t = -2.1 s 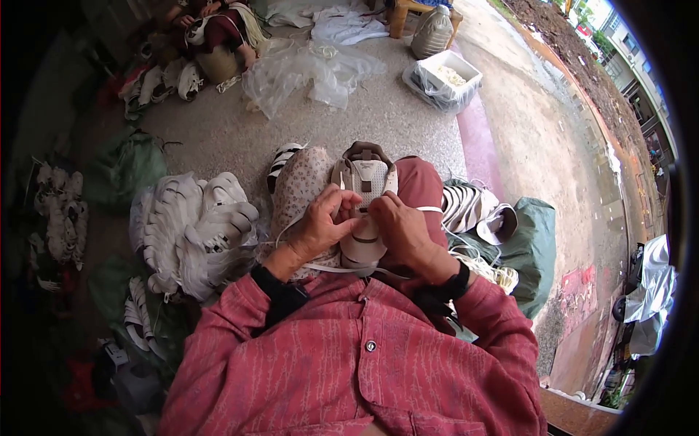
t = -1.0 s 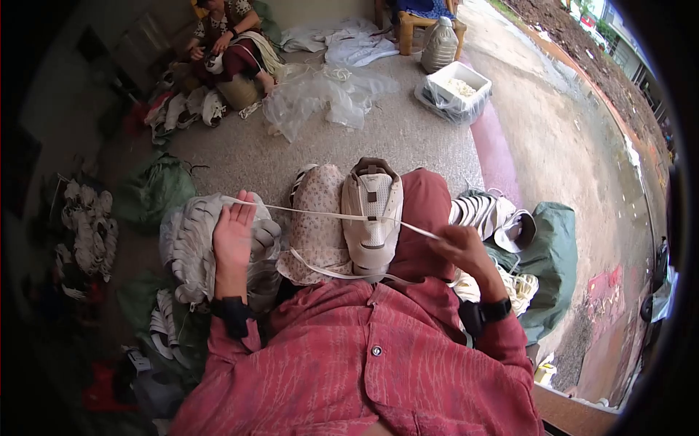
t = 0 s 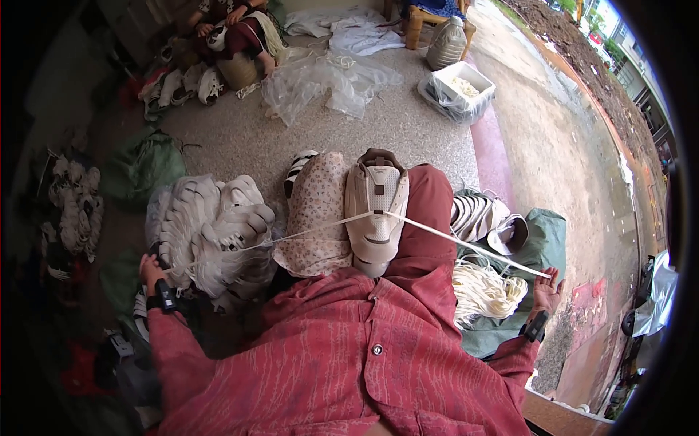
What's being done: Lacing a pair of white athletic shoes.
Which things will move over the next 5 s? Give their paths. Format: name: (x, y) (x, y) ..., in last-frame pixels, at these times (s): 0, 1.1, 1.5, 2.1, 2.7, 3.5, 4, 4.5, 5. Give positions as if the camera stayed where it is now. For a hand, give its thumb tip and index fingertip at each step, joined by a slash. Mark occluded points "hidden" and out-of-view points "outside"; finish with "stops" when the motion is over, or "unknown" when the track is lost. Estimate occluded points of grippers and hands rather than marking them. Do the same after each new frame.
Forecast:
flat white shoelace: (376, 213) (386, 218) (388, 218) (387, 217) (390, 209) (374, 215) (367, 214) (379, 215) (386, 213)
left hand: (146, 255)/(143, 250) (384, 207)/(385, 204) (387, 205)/(387, 199) (385, 213)/(384, 210) (390, 208)/(392, 203) (359, 153)/(358, 152) (351, 196)/(355, 185) (361, 215)/(361, 221) (369, 211)/(360, 215)
right hand: (564, 278)/(559, 269) (409, 215)/(405, 221) (398, 222)/(396, 225) (394, 214)/(399, 198) (396, 218)/(400, 207) (399, 217)/(400, 208) (386, 216)/(391, 206) (395, 197)/(391, 198) (449, 176)/(439, 187)

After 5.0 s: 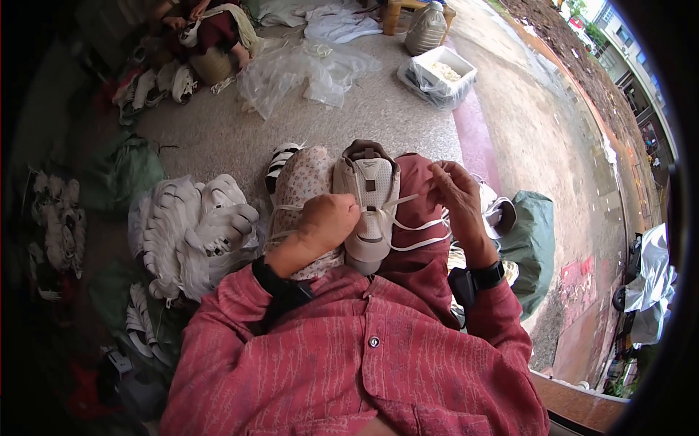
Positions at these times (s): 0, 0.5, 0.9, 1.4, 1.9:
left hand: (359, 206)/(348, 210) (354, 212)/(367, 182) (356, 214)/(354, 195) (370, 203)/(366, 190) (365, 158)/(374, 165)
right hand: (442, 167)/(431, 179) (374, 200)/(368, 195) (368, 201)/(363, 202) (430, 134)/(427, 136) (380, 149)/(378, 152)

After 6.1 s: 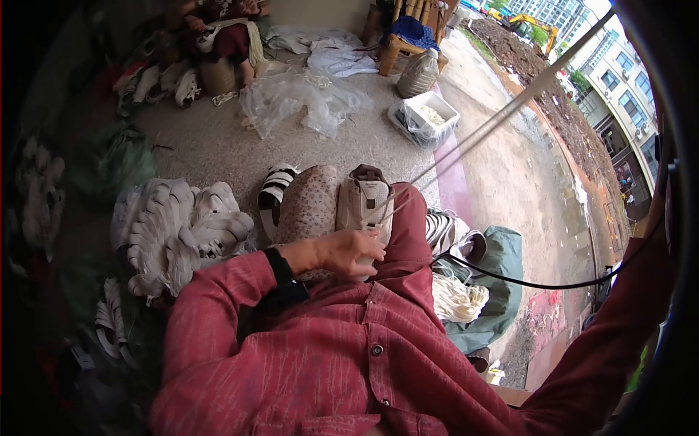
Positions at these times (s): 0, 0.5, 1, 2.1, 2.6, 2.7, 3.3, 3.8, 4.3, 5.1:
white sneaker with brown lining: (366, 213) (358, 226) (359, 224) (356, 224) (374, 220) stops
flat white shoelace: (399, 199) (400, 212) (366, 216) (392, 233) (418, 213) (420, 206) (386, 222) (379, 213) (359, 222) (359, 217)
left hand: (371, 267)/(382, 256) (393, 201)/(391, 203) (218, 176)/(224, 188) (443, 278)/(419, 332) (290, 388)/(314, 383) (247, 379)/(282, 387) (131, 278)/(170, 334) (134, 180)/(150, 170) (260, 219)/(254, 215) (194, 198)/(203, 198)

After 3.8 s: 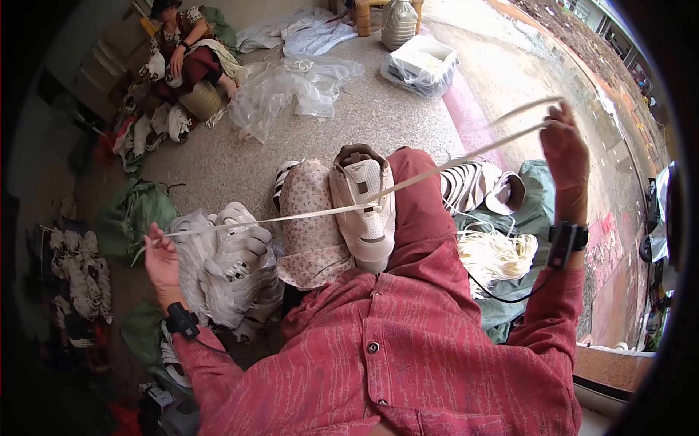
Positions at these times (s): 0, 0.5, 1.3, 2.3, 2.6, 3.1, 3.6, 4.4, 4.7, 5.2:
flat white shoelace: (364, 205) (372, 203) (365, 201) (379, 206) (382, 203) (385, 185) (388, 193) (376, 206) stops
left hand: (144, 237)/(154, 223) (265, 233)/(260, 230) (206, 230)/(215, 226) (378, 202)/(381, 193) (379, 199)/(379, 195) (376, 202)/(378, 195) (378, 200)/(378, 194) (346, 147)/(344, 147) (164, 109)/(163, 110) (345, 206)/(331, 208)
right hand: (563, 123)/(556, 101) (552, 204)/(547, 202) (578, 188)/(575, 181) (397, 210)/(399, 211) (393, 207)/(393, 210) (388, 198)/(386, 175) (390, 205)/(393, 188) (396, 201)/(400, 186) (393, 192)/(390, 184) (395, 209)/(402, 223)

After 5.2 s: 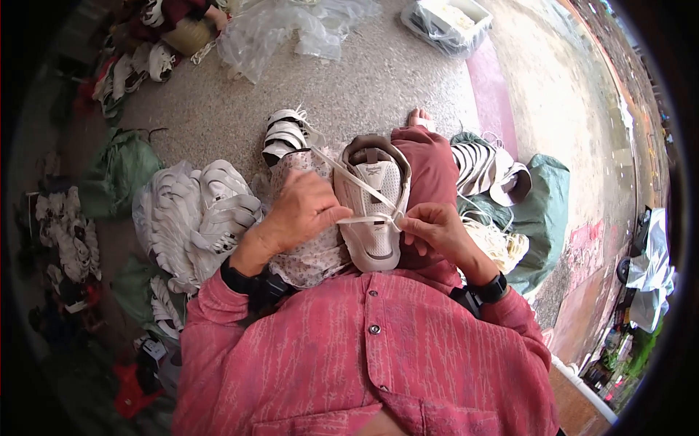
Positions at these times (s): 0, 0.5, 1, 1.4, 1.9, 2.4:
left hand: (347, 216)/(331, 211) (337, 216)/(327, 210) (375, 202)/(374, 191) (368, 162)/(358, 150) (282, 184)/(316, 179) (119, 226)/(119, 224)
right hand: (402, 220)/(406, 232) (424, 222)/(415, 220) (410, 196)/(406, 186) (387, 191)/(393, 182) (398, 171)/(395, 171) (552, 230)/(548, 243)

